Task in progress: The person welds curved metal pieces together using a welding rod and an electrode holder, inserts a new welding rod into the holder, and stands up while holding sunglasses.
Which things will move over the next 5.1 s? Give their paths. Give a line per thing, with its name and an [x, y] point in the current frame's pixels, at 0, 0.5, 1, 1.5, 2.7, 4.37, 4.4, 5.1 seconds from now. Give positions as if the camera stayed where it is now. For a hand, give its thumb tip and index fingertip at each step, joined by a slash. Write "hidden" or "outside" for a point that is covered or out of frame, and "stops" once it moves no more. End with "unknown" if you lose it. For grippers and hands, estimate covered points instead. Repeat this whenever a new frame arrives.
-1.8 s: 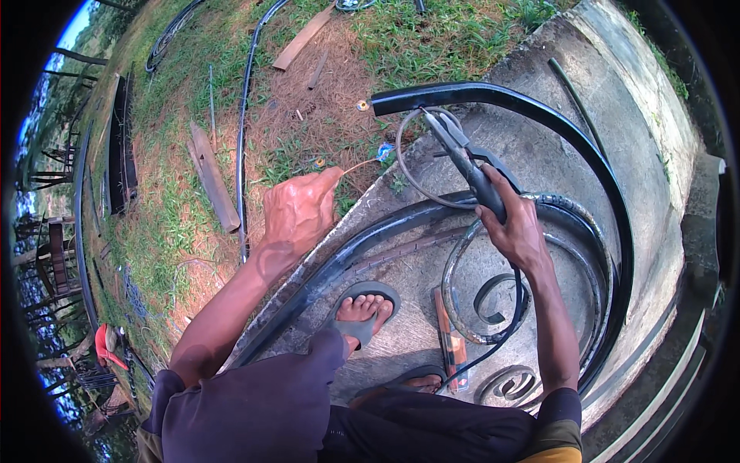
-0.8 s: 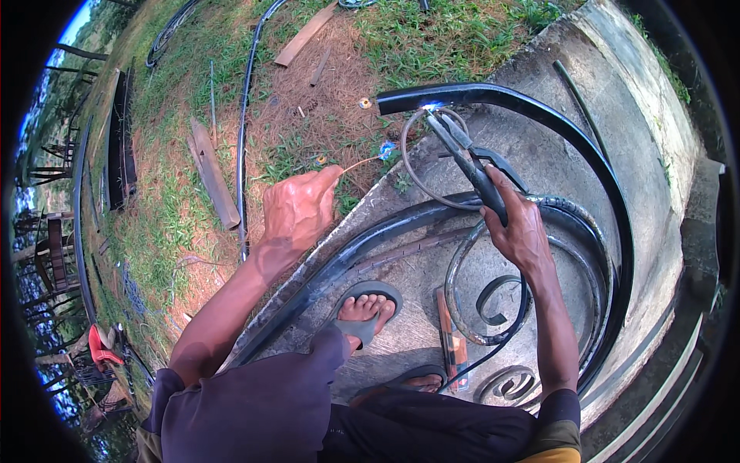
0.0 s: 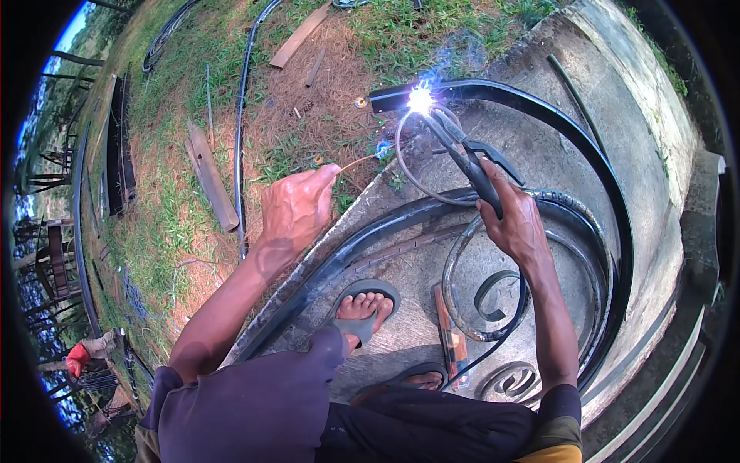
black electrode holder: [468, 166] [468, 162] [468, 164] [465, 162] [465, 160] [467, 156] [468, 156] [640, 244]
thin brown filler wire: [358, 161] [359, 160] [356, 160] [354, 160] [354, 161] [356, 159] [356, 159] [411, 162]
left hand: [329, 184]/[334, 171] [328, 184]/[335, 171] [325, 184]/[332, 170] [326, 184]/[331, 171] [326, 185]/[331, 174] [324, 185]/[329, 172] [324, 185]/[329, 172] [359, 189]/[374, 171]
right hand: [484, 204]/[486, 157] [484, 203]/[484, 156] [484, 202]/[484, 156] [482, 199]/[484, 153] [480, 197]/[482, 152] [480, 192]/[481, 147] [480, 192]/[481, 147] [622, 291]/[614, 233]

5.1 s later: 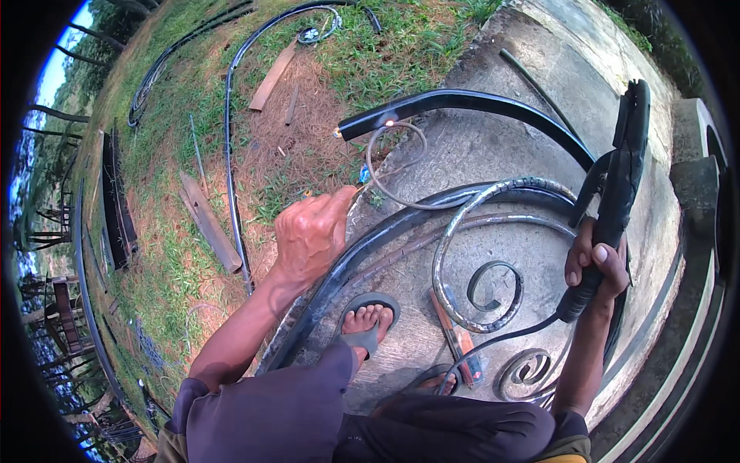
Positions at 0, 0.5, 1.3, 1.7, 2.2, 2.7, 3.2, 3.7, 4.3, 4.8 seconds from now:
black electrode holder: [613, 203] outside outside outside [520, 441] [496, 422] [496, 416] outside [523, 445] [477, 372]
thin brown filler wire: [383, 176] [577, 249] [554, 283] stops
long grey welding rod: hidden hidden hidden hidden hidden hidden hidden hidden [608, 335] [434, 309]
orange and blue welding rod packet: [458, 340] [458, 340] [458, 340] [457, 332] [459, 317] [459, 317] [456, 310] [455, 318] stops
left hand: [343, 209]/[354, 191] [570, 247]/[592, 254] [468, 359]/[488, 359] [456, 357]/[481, 364] [474, 351]/[473, 346] [473, 354]/[476, 349] [470, 346]/[472, 343] [491, 390]/[495, 387] [575, 431]/[583, 424] [470, 342]/[489, 341]
right hand: [604, 250]/[588, 200] outside/[591, 448] outside outside [492, 454]/[517, 459] [473, 437]/[498, 441] [472, 432]/[498, 434] [494, 452]/[506, 455] [504, 435]/[526, 431] [474, 392]/[505, 374]

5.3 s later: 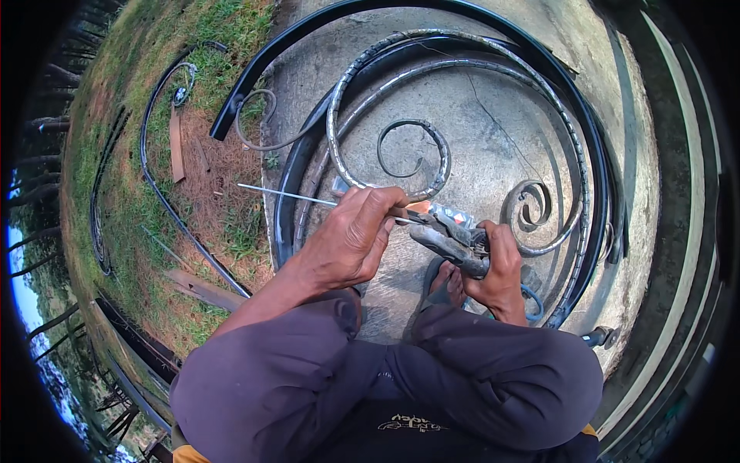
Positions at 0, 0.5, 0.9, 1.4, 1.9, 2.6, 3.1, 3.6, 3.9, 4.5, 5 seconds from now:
black electrode holder: [453, 245] [456, 242] [450, 236] [459, 232] [499, 197] [436, 199] [418, 218] [440, 217] [430, 227] [422, 232] [419, 233]
long grey welding rod: [324, 201] [322, 203] [322, 207] [336, 200] [341, 156] [365, 118] [353, 132] [362, 127] [362, 127] [359, 136] [361, 140]
left hand: [382, 220]/[400, 201] [391, 222]/[404, 202] [392, 224]/[413, 197] [332, 191]/[300, 215] [327, 149]/[306, 161] [402, 246]/[447, 223] [386, 270]/[423, 255] [404, 274]/[441, 257] [398, 281]/[429, 264] [394, 283]/[427, 266] [396, 287]/[433, 260]
right hand: [468, 264]/[481, 224] [463, 266]/[478, 226] [462, 259]/[471, 215] [476, 251]/[485, 204] [502, 238]/[512, 168] [471, 260]/[461, 199] [440, 282]/[437, 220] [439, 277]/[451, 217] [442, 280]/[444, 230] [443, 287]/[436, 239] [442, 289]/[432, 244]

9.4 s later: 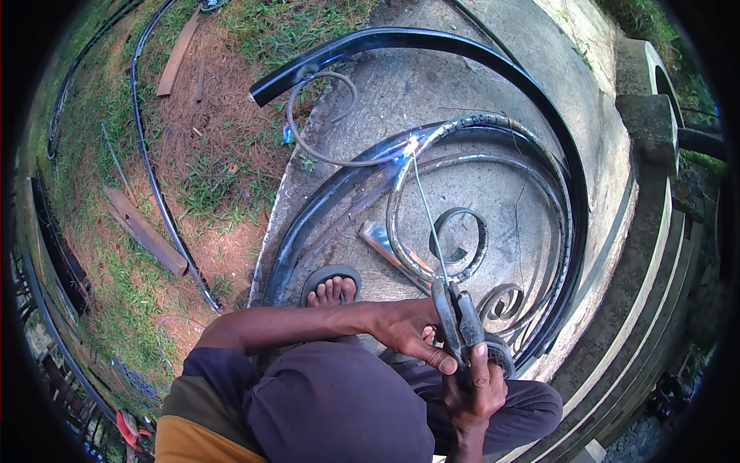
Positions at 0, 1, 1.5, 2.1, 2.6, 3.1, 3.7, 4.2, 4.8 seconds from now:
black electrode holder: [458, 328] [459, 327] [458, 324] [456, 323] [449, 323] [629, 416] [507, 457] outside [485, 409]
long grey welding rod: [430, 215] [428, 214] [428, 214] [427, 213] [418, 210] hidden outside [542, 458] [547, 359]
left hand: [451, 377]/[452, 358] [452, 373]/[452, 354] [453, 368]/[445, 355] [456, 365]/[446, 353] [443, 368]/[443, 353] [461, 332]/[482, 305] [564, 334]/[575, 312] [462, 304]/[473, 301] [464, 284]/[473, 281]
right hand: [449, 364]/[480, 344] [453, 364]/[476, 342] [452, 362]/[473, 340] [453, 361]/[473, 338] [450, 359]/[475, 338] [621, 413]/[635, 413] [519, 459]/[517, 459] outside [456, 419]/[492, 426]

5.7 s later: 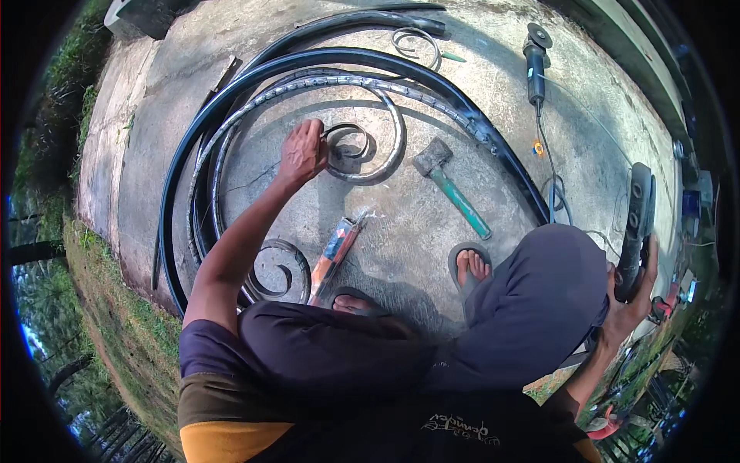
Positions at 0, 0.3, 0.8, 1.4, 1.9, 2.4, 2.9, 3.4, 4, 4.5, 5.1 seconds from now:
black electrode holder: [635, 231] [617, 221] [568, 230] [561, 237] [562, 245] [576, 257] [591, 271] [568, 268] stops
thin brown filler wire: [254, 177] [254, 177] [281, 142] [300, 171] [381, 128] [477, 158] [474, 169] stops
long grey welding rod: [590, 119] [579, 124] [528, 147] [521, 150] [523, 160] [524, 160] [551, 183] [524, 185] stops
left hand: [331, 144]/[328, 134] [258, 183]/[259, 172] [248, 181]/[250, 173] [245, 190]/[255, 177] [306, 171]/[318, 152] [420, 203]/[430, 177] [426, 215]/[436, 184] stops
right hand: [622, 266]/[657, 237] [600, 252]/[630, 229] [555, 266]/[585, 235] [546, 264]/[575, 235] [546, 270]/[575, 242] [556, 281]/[587, 258] [569, 294]/[601, 272] [555, 289]/[583, 267] [554, 290]/[580, 268] [552, 292]/[576, 268] [558, 287]/[583, 261]

